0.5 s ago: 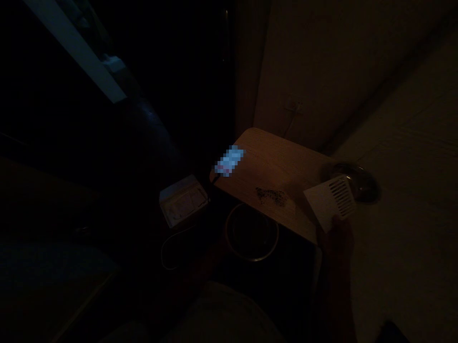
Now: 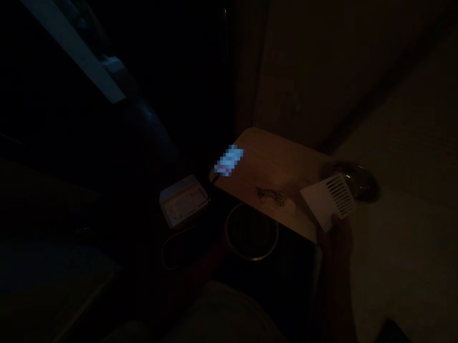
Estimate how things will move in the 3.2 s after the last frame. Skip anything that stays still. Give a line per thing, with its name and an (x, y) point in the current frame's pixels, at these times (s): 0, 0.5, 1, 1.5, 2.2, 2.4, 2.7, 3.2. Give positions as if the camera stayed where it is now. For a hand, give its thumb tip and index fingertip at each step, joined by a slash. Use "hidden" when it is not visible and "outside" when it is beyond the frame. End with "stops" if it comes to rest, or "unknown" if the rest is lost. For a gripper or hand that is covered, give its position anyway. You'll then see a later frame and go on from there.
white slotted card: (328, 200) (323, 200) (310, 203) (322, 196) (314, 192) (312, 191) (300, 196) (297, 198)
right hand: (331, 215)/(336, 206) (327, 216)/(333, 207) (319, 210)/(319, 207) (315, 219)/(324, 209) (313, 212)/(320, 204) (314, 210)/(314, 209) (310, 212)/(309, 212) (308, 212)/(309, 214)

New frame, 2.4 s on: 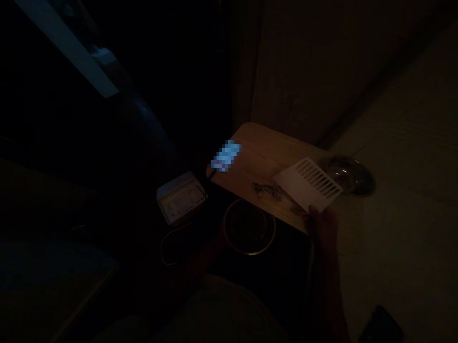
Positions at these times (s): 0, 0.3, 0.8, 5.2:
white slotted card: (308, 186) (296, 190) (293, 192) (287, 195)
right hand: (310, 204)/(310, 204) (305, 206)/(305, 206) (304, 206)/(305, 208) (293, 208)/(295, 212)

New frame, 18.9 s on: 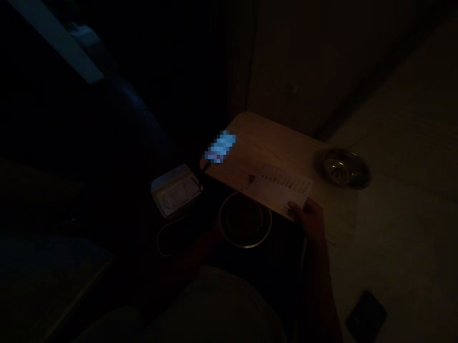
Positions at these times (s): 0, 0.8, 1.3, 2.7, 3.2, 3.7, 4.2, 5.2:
white slotted card: (284, 186) (284, 180) (272, 185) (283, 183) (283, 185) (280, 184) (276, 187) (286, 181)
right hand: (288, 203)/(290, 203) (285, 197)/(287, 199) (279, 200)/(280, 196) (289, 199)/(292, 197) (289, 199)/(291, 198) (286, 199)/(287, 198) (282, 201)/(283, 199) (293, 197)/(294, 197)

